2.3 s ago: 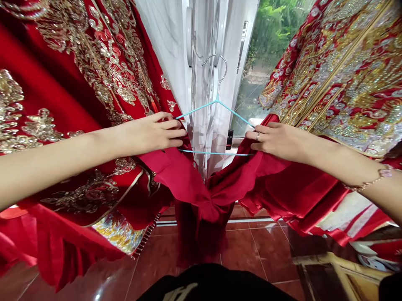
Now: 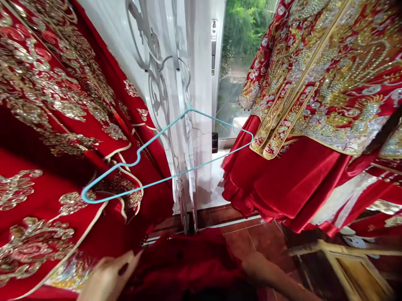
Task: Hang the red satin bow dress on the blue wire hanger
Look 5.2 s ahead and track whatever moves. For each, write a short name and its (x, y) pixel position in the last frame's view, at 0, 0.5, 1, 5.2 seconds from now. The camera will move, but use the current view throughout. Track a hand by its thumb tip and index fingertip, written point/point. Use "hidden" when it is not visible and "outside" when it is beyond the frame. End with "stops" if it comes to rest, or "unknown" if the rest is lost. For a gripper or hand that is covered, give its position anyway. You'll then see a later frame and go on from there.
red satin bow dress: (188, 266) (185, 260) (188, 263) (189, 245)
right hand: (246, 277)/(244, 282) (224, 253)/(218, 255) (247, 233)/(237, 232) (285, 159)/(284, 140)

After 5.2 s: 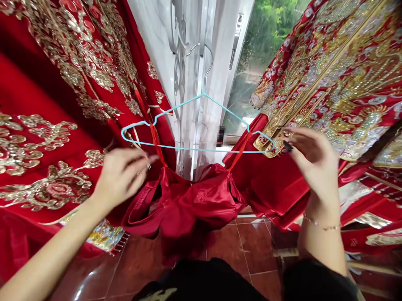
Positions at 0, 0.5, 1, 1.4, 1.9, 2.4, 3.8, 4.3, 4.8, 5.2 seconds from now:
red satin bow dress: (187, 211) (187, 211) (183, 211) (186, 206) (182, 206) (188, 192) (176, 208) (189, 200) (193, 208) (195, 205)
left hand: (149, 167)/(156, 158) (129, 211)/(144, 196) (121, 193)/(114, 192) (111, 195)/(110, 186) (119, 170)/(104, 166) (128, 116)/(94, 90) (109, 156)/(99, 160) (142, 107)/(128, 108) (174, 121)/(155, 124) (172, 121)/(157, 127)
right hand: (283, 150)/(285, 133) (244, 195)/(239, 190) (250, 205)/(241, 197) (257, 196)/(255, 184) (259, 189)/(293, 179) (272, 145)/(326, 122) (266, 164)/(270, 166) (271, 131)/(288, 140) (251, 120)/(262, 129) (249, 100)/(249, 106)

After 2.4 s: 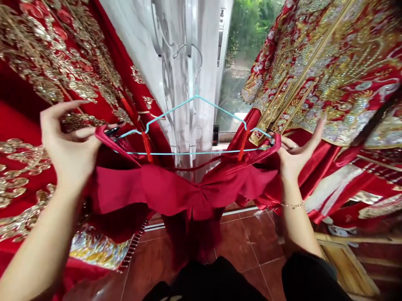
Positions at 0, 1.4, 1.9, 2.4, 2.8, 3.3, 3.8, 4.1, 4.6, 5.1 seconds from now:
red satin bow dress: (196, 201) (184, 218) (196, 208) (202, 216) (204, 212) (202, 206) (207, 200) (202, 202) (187, 214) (189, 211)
left hand: (119, 127)/(77, 103) (105, 172)/(93, 178) (132, 115)/(117, 118) (169, 126)/(149, 131) (167, 127)/(151, 135) (157, 138)/(162, 121) (153, 134)/(159, 121) (160, 142)/(162, 120) (144, 146)/(150, 117) (141, 140)/(150, 118)
right hand: (271, 140)/(321, 111) (267, 159)/(269, 160) (269, 125)/(285, 132) (247, 117)/(259, 124) (244, 97)/(244, 103) (243, 141)/(241, 118) (245, 137)/(239, 122) (245, 141)/(240, 121) (246, 151)/(245, 125) (257, 152)/(254, 130)

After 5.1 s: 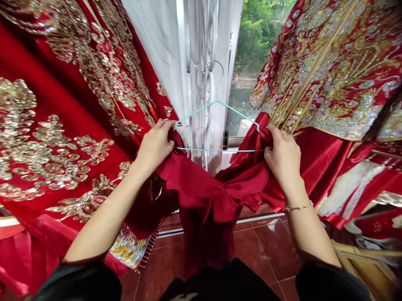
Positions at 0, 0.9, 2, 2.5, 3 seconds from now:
red satin bow dress: (214, 196) (215, 193) hidden (202, 251) (217, 238)
left hand: (168, 139)/(175, 121) (160, 126)/(158, 122) unknown
right hand: (269, 148)/(265, 129) (269, 134)/(263, 134) unknown

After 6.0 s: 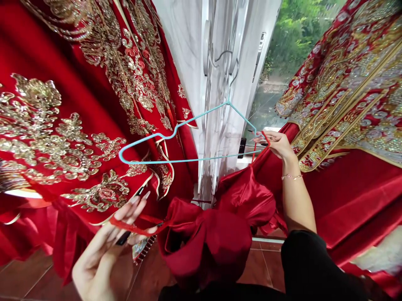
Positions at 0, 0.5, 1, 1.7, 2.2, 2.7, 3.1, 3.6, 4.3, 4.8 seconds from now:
red satin bow dress: (217, 226) (204, 241) (181, 244) (194, 234) (209, 238) (206, 229) (202, 234) (199, 231) (207, 232) (217, 235)
blue wire hanger: (217, 134) (215, 136) (225, 140) (230, 141) (227, 139) stops
left hand: (126, 238)/(124, 214) (104, 213)/(114, 194) (100, 121)/(134, 132) (171, 100)/(181, 125) (172, 179)/(177, 176) (173, 205)/(172, 202) (167, 201)/(160, 201) (153, 186)/(135, 186) (151, 199)/(142, 215) (146, 158)/(143, 159)
right hand: (262, 142)/(258, 134) (257, 149)/(252, 144) (272, 149)/(269, 150) (270, 149)/(268, 150) (298, 181)/(315, 165) (259, 218)/(257, 205) (268, 213)/(265, 209) (278, 217)/(280, 206) (272, 205)/(291, 196) (294, 182)/(352, 168)

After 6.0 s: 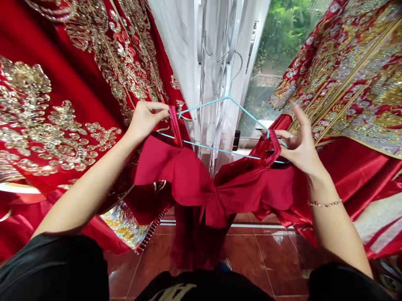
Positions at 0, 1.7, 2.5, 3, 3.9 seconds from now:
red satin bow dress: (209, 197) (218, 206) (215, 204) (208, 204) (203, 215)
blue wire hanger: (225, 125) (244, 141) (228, 133) (222, 136) (220, 154)
right hand: (266, 155)/(293, 108) (272, 121)/(293, 125) (248, 108)/(266, 124) (240, 113)/(256, 128) (238, 138)/(252, 151)

